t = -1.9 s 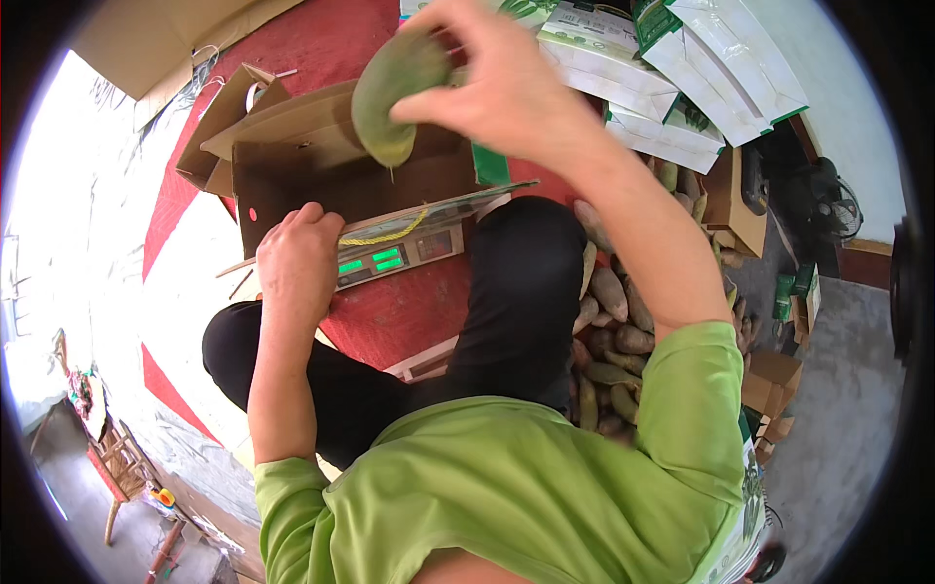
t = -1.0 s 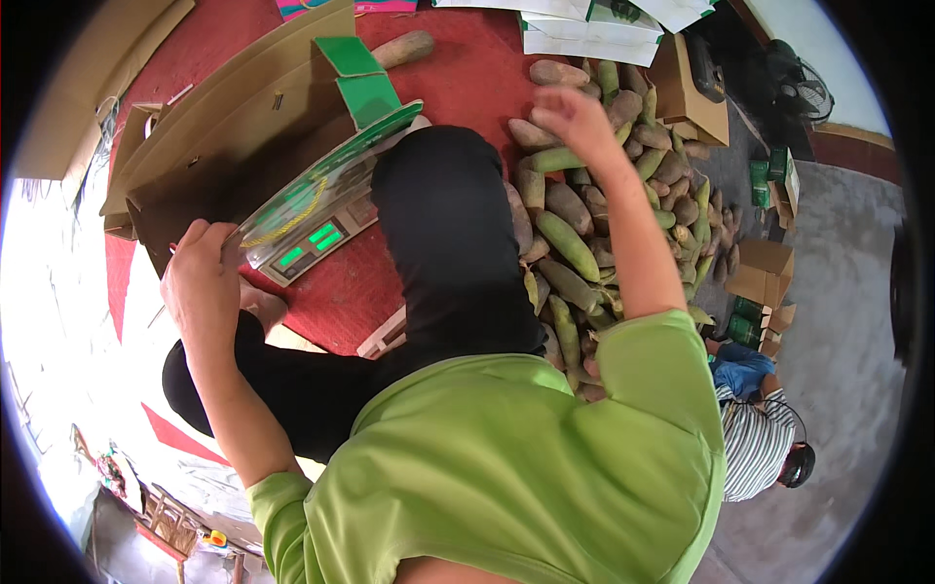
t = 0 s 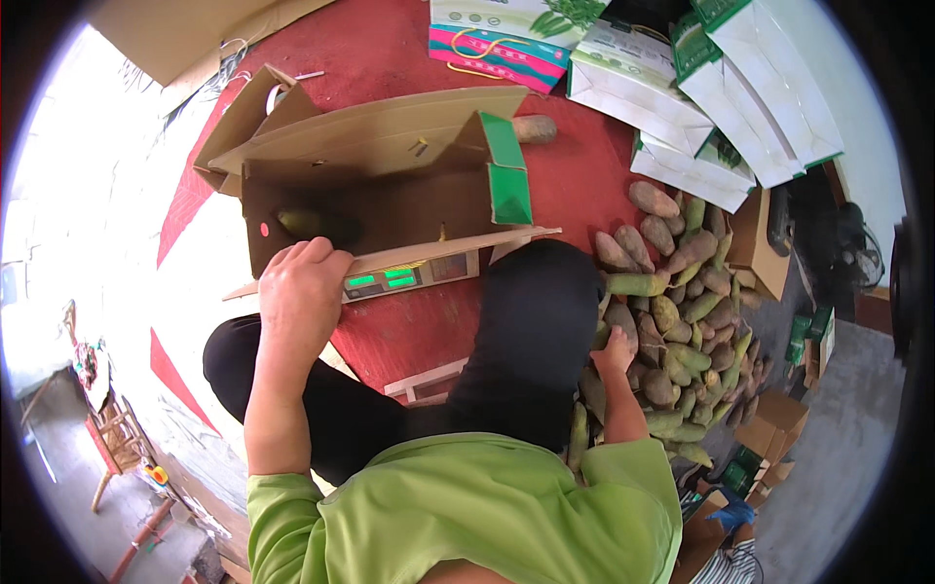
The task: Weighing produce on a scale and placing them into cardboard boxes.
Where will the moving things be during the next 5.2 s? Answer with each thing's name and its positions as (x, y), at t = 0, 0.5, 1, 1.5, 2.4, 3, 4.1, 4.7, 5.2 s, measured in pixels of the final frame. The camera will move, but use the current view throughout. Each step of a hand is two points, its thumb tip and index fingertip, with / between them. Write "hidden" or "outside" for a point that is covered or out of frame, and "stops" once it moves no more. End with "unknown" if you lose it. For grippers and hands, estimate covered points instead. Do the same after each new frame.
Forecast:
green and white cardboard radish box: (380, 197) (373, 196) (382, 180) (399, 191) (393, 193) (380, 193) (411, 192) (392, 185) (382, 189)
green radish: (595, 383) (695, 132) (334, 191) (358, 193) (394, 197) stops
green radish: hidden hidden hidden hidden (587, 386) (653, 203) hidden (447, 212) (447, 212)
right hand: (597, 352)/(615, 330) (683, 170)/(742, 96) (349, 201)/(334, 162) (658, 245)/(666, 217) (592, 397)/(606, 381) (643, 251)/(665, 204) (644, 311)/(650, 302) (619, 353)/(620, 345) (656, 346)/(654, 334)

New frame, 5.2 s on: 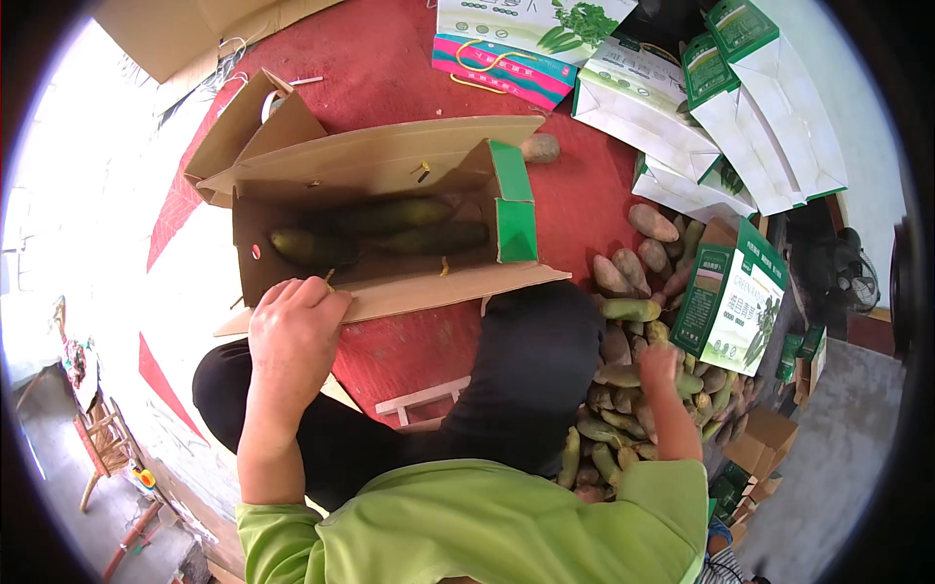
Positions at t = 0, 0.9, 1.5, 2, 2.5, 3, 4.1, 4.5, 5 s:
green and white cardboard radish box: (380, 219) (384, 226) (404, 213) (397, 216) (381, 223) (381, 222) (368, 217) (416, 221) (398, 211)
green radish: (622, 375) (333, 218) (427, 237) (427, 237) (427, 237) (427, 237) hidden hidden hidden
green radish: (628, 308) (628, 308) (628, 308) (628, 308) (610, 301) (679, 242) hidden hidden hidden
left hand: (335, 323)/(341, 302) (338, 317)/(347, 304) (335, 305)/(339, 293) (325, 317)/(334, 297) (337, 314)/(341, 302) (335, 318)/(341, 305) (335, 310)/(341, 294) (325, 294)/(327, 270) (310, 278)/(314, 252)
right hand: (648, 369)/(647, 357) (423, 243)/(405, 184) (633, 272)/(637, 269) (626, 315)/(630, 295) (621, 317)/(622, 296) (679, 258)/(710, 224) (483, 184)/(479, 136) (644, 339)/(653, 320) (605, 431)/(615, 420)

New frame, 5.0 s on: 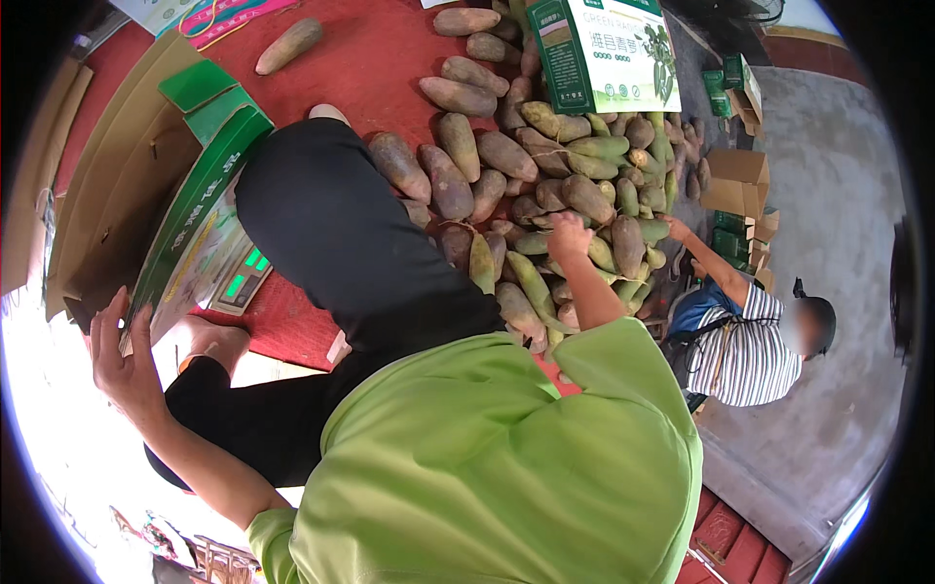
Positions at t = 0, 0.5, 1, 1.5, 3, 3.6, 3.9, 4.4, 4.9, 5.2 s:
green and white cardboard radish box: (161, 197) (162, 205) (154, 213) (148, 215) (158, 221) (170, 209) (162, 211) (162, 211) (162, 211) (139, 221)
green radish: (541, 242) (553, 242) (559, 180) outside hidden hidden hidden hidden (200, 215) (200, 215)
green radish: (532, 286) (532, 286) (532, 286) (532, 286) (532, 286) (532, 286) (535, 289) (528, 269) (469, 78) hidden
left hand: (135, 308)/(123, 288) (150, 304)/(130, 287) (149, 311)/(138, 305) (156, 313)/(145, 307) (150, 305)/(129, 293) (125, 318)/(115, 298) (116, 320)/(108, 301) (120, 314)/(108, 303) (133, 332)/(116, 323) (157, 348)/(134, 339)
right hand: (553, 239)/(557, 223) (589, 239)/(591, 240) (608, 145)/(596, 150) unknown

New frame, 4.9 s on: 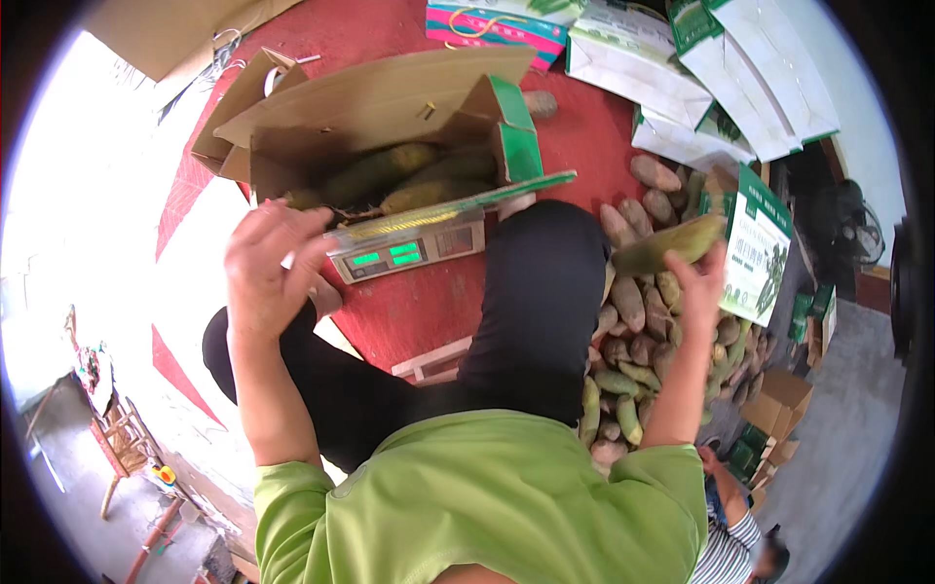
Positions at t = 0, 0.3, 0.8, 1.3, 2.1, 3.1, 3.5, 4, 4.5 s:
green and white cardboard radish box: (392, 161) (381, 154) (377, 153) (373, 159) (354, 153) (206, 462) (306, 521) (314, 494) hidden
green radish: (669, 245) (644, 42) (408, 162) (408, 162) hidden hidden hidden hidden hidden
left hand: (334, 238)/(321, 215) (360, 273)/(337, 245) (259, 215)/(257, 202) (247, 197)/(236, 176) (318, 222)/(323, 221) (223, 514)/(222, 507) (310, 551)/(308, 548) (206, 475)/(200, 467) (291, 250)/(297, 233)
right hand: (670, 259)/(700, 232) (653, 106)/(703, 21) (438, 123)/(437, 85) (533, 80)/(541, 60) (449, 38)/(457, 25) (196, 410)/(190, 400) (284, 500)/(278, 488) (138, 350)/(146, 337) (640, 163)/(641, 164)

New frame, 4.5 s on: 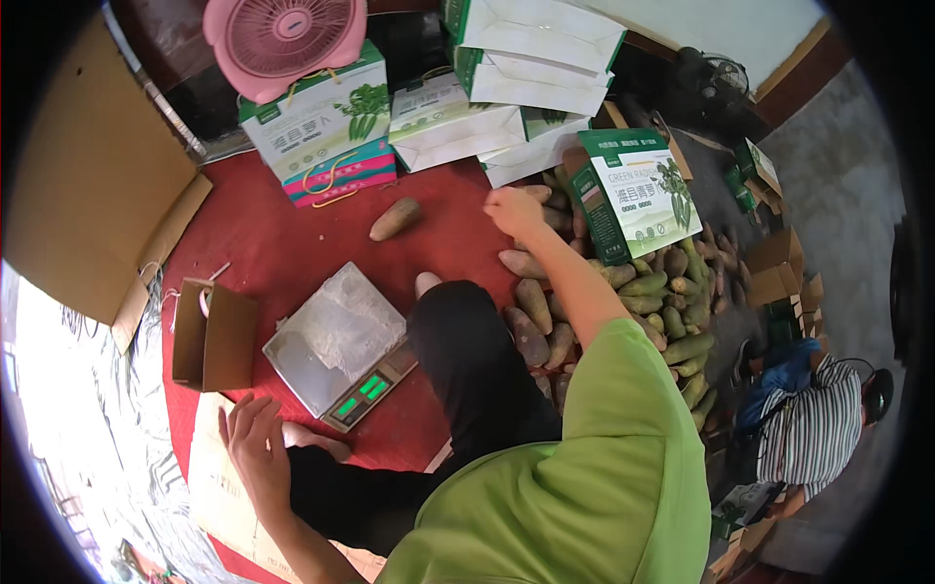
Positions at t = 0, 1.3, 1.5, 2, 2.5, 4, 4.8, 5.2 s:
green and white cardboard radish box: (633, 194) (642, 200) (658, 211) (629, 235) (370, 204) (306, 342) (310, 331) (316, 330)
left hand: (273, 421)/(271, 409) (315, 383)/(316, 373) (316, 384)/(317, 372) (307, 387)/(305, 373) (301, 383)/(257, 343) (312, 407)/(309, 381) (282, 408)/(281, 396) (273, 407)/(259, 384)
right hand: (484, 210)/(488, 208) (603, 197)/(623, 183) (666, 208)/(677, 200) (723, 182)/(721, 172) (479, 85)/(459, 75) (387, 263)/(376, 245) (394, 222)/(371, 208) (503, 254)/(499, 249)

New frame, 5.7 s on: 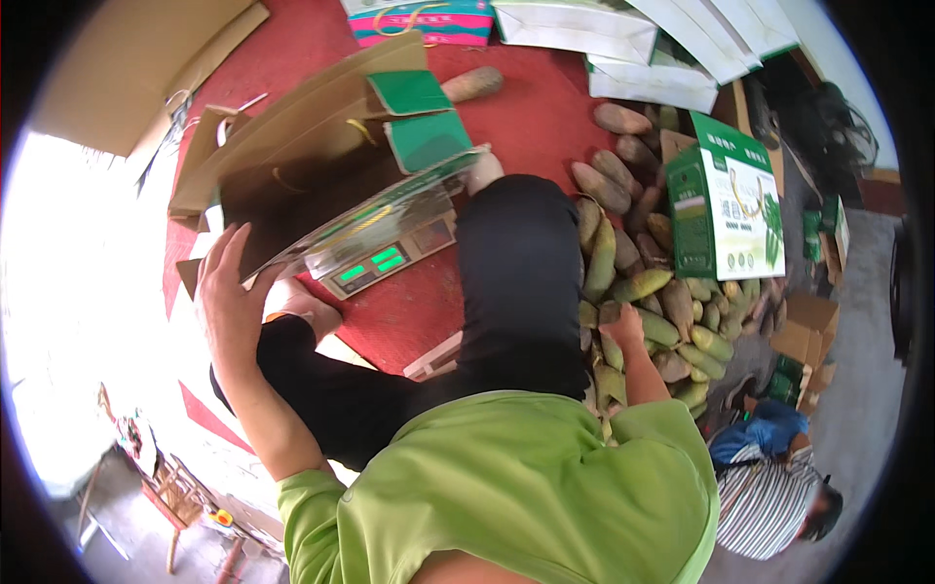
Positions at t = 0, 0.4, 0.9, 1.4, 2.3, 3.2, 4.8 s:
green and white cardboard radish box: (329, 175) (316, 171) (299, 189) (306, 184) (328, 185) (310, 192) (321, 173)
green radish: (611, 336) (619, 260) (189, 38) (264, 226) hidden (305, 221) hidden
green radish: (587, 312) hidden hidden hidden (583, 310) (598, 121) hidden
left hand: (266, 266)/(244, 226) (275, 266)/(231, 214) (267, 283)/(226, 217) (256, 278)/(257, 261) (239, 285)/(236, 281) (257, 300)/(263, 283) (244, 283)/(245, 273)
right hand: (602, 330)/(621, 304) (616, 286)/(632, 262) (489, 20)/outside (300, 238)/(274, 204) (578, 310)/(579, 278) (612, 176)/(636, 126) (607, 247)/(622, 240)

